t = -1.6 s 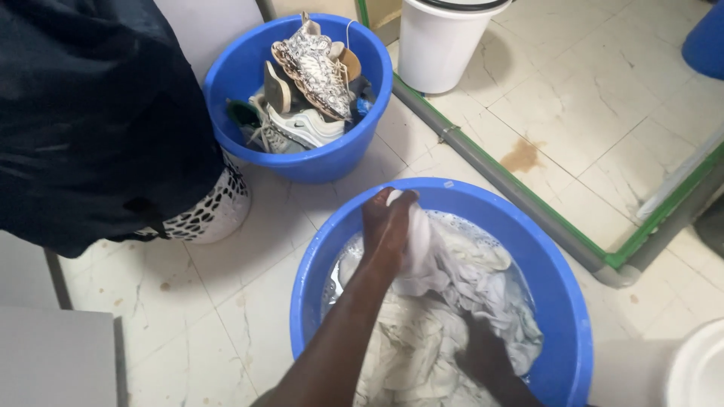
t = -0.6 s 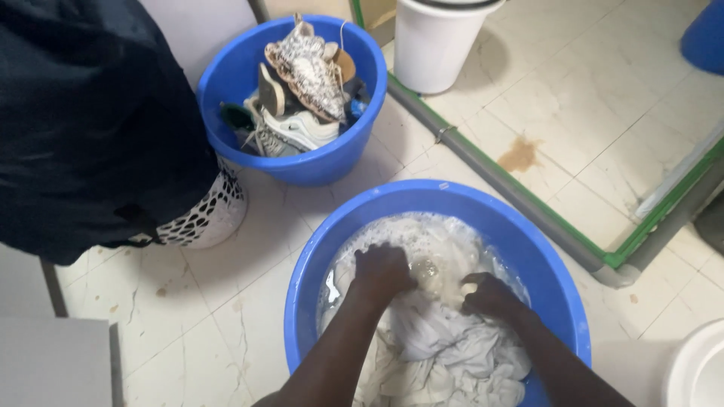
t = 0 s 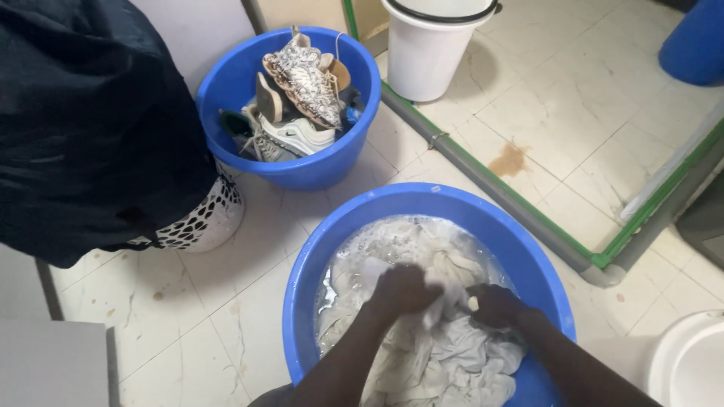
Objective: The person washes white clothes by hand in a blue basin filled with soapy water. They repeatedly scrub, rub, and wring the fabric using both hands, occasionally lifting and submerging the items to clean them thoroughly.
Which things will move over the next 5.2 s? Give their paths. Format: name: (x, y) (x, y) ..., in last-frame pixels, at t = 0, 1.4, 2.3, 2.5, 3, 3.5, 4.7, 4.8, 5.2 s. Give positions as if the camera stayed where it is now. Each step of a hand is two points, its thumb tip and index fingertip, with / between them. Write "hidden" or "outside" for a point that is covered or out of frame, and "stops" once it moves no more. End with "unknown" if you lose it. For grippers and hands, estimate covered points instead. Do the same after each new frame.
white garment: (450, 314) (454, 277) (416, 316) (413, 316) (427, 302) (440, 326) (438, 319) (427, 311) (412, 313)
cream bar of soap: (473, 303) (540, 271) (413, 244) (412, 247) (439, 255) (454, 248) (444, 253) (465, 249) (425, 260)
left hand: (441, 293)/(420, 292) (426, 255)/(440, 257) (414, 269)/(409, 265) (404, 278)/(403, 270) (413, 226)/(428, 239) (402, 261)/(431, 265) (435, 292)/(440, 269) (434, 254)/(451, 266) (401, 250)/(403, 226)
right hand: (472, 312)/(461, 291) (504, 245)/(483, 235) (409, 248)/(415, 233) (410, 263)/(420, 242) (421, 230)/(419, 236) (426, 255)/(439, 246) (418, 250)/(433, 240) (444, 234)/(449, 241) (404, 254)/(409, 249)

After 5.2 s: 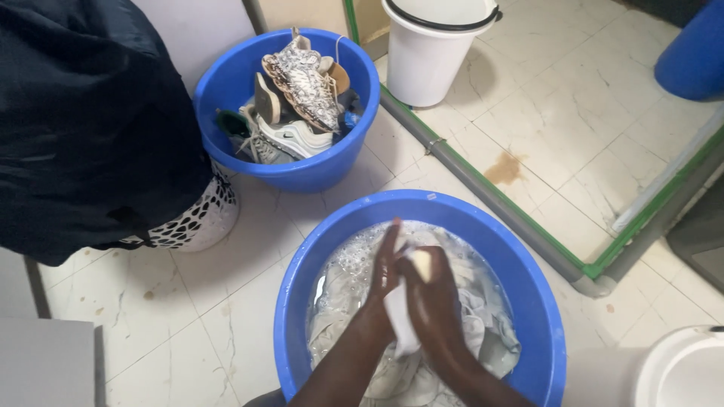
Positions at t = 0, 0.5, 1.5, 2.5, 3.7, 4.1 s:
white garment: (407, 317) (414, 327) (423, 321) (416, 296) (425, 317) (420, 301)
cream bar of soap: (421, 265) (425, 252) (413, 262) hidden (404, 401) (404, 401)
left hand: (398, 253)/(400, 229) (395, 243)/(416, 245) (391, 263)/(397, 233) (407, 230)/(405, 234) (396, 231)/(403, 246) (417, 222)/(419, 225)
right hand: (401, 257)/(405, 253) (407, 246)/(420, 237) (393, 258)/(401, 250) (428, 248)/(439, 265) (402, 230)/(386, 253) (429, 247)/(425, 240)

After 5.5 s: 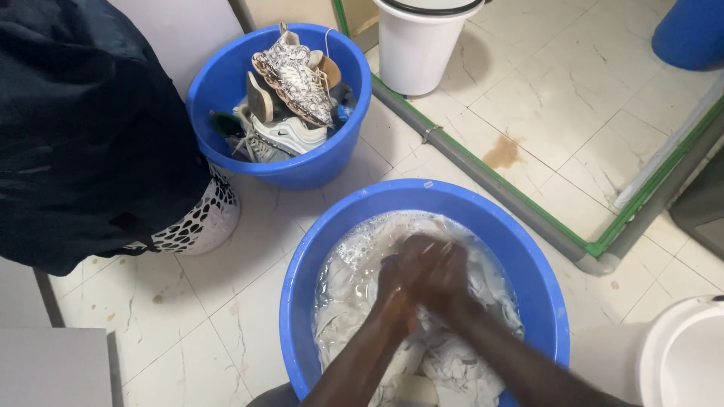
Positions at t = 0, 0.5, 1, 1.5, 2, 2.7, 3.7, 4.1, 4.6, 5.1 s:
white garment: (439, 326) (432, 305) (443, 278) (438, 329) (446, 334) (443, 294) (436, 300) (444, 281) (446, 326) (438, 300)
left hand: (431, 267)/(435, 260) (410, 212)/(414, 256) (423, 228)/(430, 259) (405, 237)/(423, 236) (439, 266)/(444, 272) (409, 260)/(424, 226) (412, 226)/(418, 258) (434, 259)/(417, 259) (423, 240)/(439, 256) (411, 204)/(423, 243)
right hand: (432, 204)/(432, 238) (407, 237)/(432, 271) (460, 211)/(477, 227) (429, 231)/(443, 219) (425, 245)/(427, 229) (430, 225)/(446, 257) (426, 212)/(433, 252) (455, 180)/(466, 223) (425, 263)/(425, 247) (425, 236)/(436, 235)

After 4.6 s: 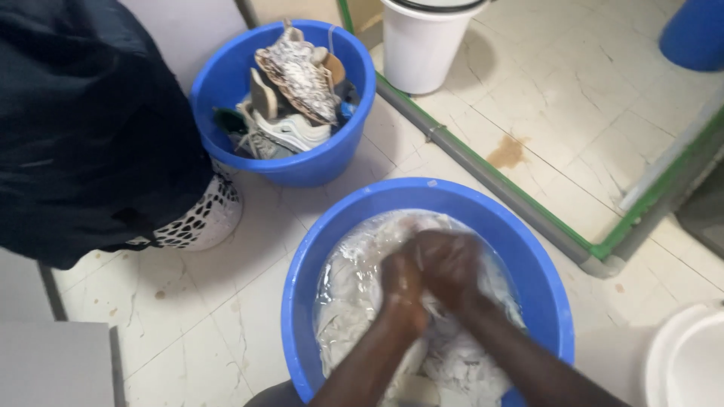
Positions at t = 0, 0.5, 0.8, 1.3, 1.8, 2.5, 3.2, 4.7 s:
white garment: (447, 322) (440, 295) (443, 288) (432, 302) (442, 318) (438, 290) (448, 323) (436, 283)
left hand: (424, 235)/(441, 252) (413, 199)/(425, 238) (425, 244)/(406, 264) (400, 217)/(408, 238) (427, 229)/(432, 244) (402, 209)/(388, 224) (421, 233)/(436, 247) (409, 205)/(415, 225)
right hand: (426, 258)/(427, 242) (427, 231)/(438, 230) (421, 227)/(435, 250) (435, 218)/(426, 221) (429, 233)/(442, 224) (423, 205)/(423, 234) (416, 237)/(440, 228) (411, 214)/(428, 241)

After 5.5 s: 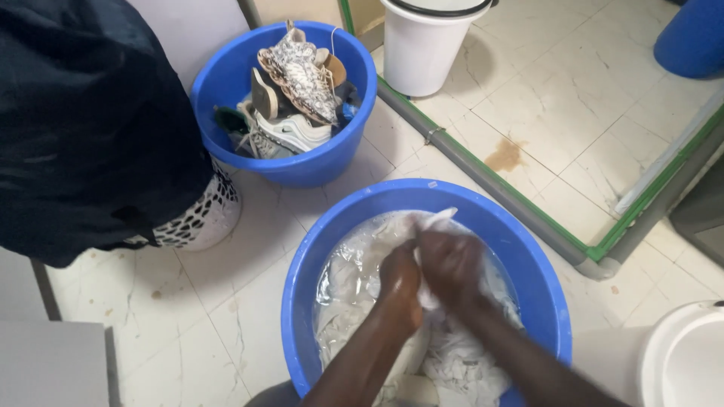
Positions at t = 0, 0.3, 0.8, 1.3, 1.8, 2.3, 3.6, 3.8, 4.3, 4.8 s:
white garment: (437, 303) (440, 285) (432, 286) (444, 329) (443, 303) (438, 327) (449, 282) (448, 281) (440, 326) (440, 279)
left hand: (412, 228)/(414, 240) (405, 210)/(414, 229) (403, 212)/(398, 242) (429, 244)/(436, 242) (426, 243)/(427, 215) (407, 224)/(428, 238) (419, 227)/(432, 241) (410, 223)/(418, 226) (412, 231)/(406, 257) (419, 212)/(428, 228)
right hand: (405, 247)/(431, 234) (416, 217)/(427, 246) (411, 199)/(421, 227) (422, 254)/(431, 235) (425, 205)/(438, 249) (427, 231)/(428, 218) (446, 225)/(450, 218) (456, 238)/(444, 214) (426, 251)/(428, 241) (443, 192)/(440, 209)

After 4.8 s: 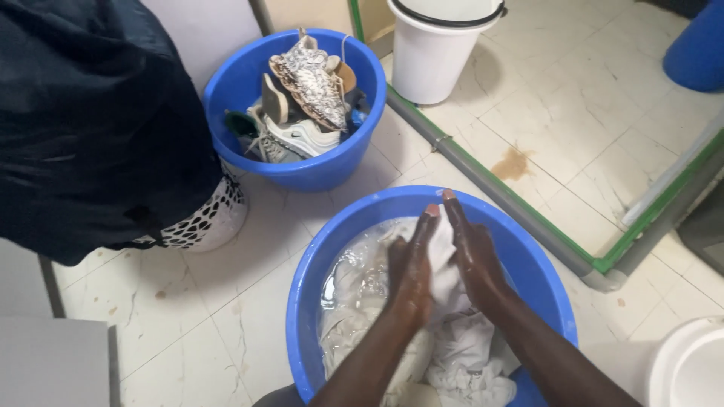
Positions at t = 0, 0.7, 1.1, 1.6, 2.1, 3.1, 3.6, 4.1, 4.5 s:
white garment: (449, 288) (451, 340) (444, 302) (450, 339) (452, 285) (446, 277) (448, 271) (444, 328) (454, 288)
left hand: (429, 220)/(437, 237) (427, 247)/(430, 251) (423, 243)/(422, 228) (413, 252)/(421, 252) (428, 207)/(431, 216) (430, 225)/(432, 227) (423, 216)/(431, 213) (424, 238)/(430, 252) (462, 252)/(445, 272)
right hand: (455, 202)/(451, 219) (428, 261)/(433, 270) (443, 228)/(463, 218) (415, 248)/(415, 242) (436, 208)/(437, 244) (469, 276)/(459, 263) (466, 233)/(465, 211) (420, 257)/(425, 257) (457, 238)/(464, 248)

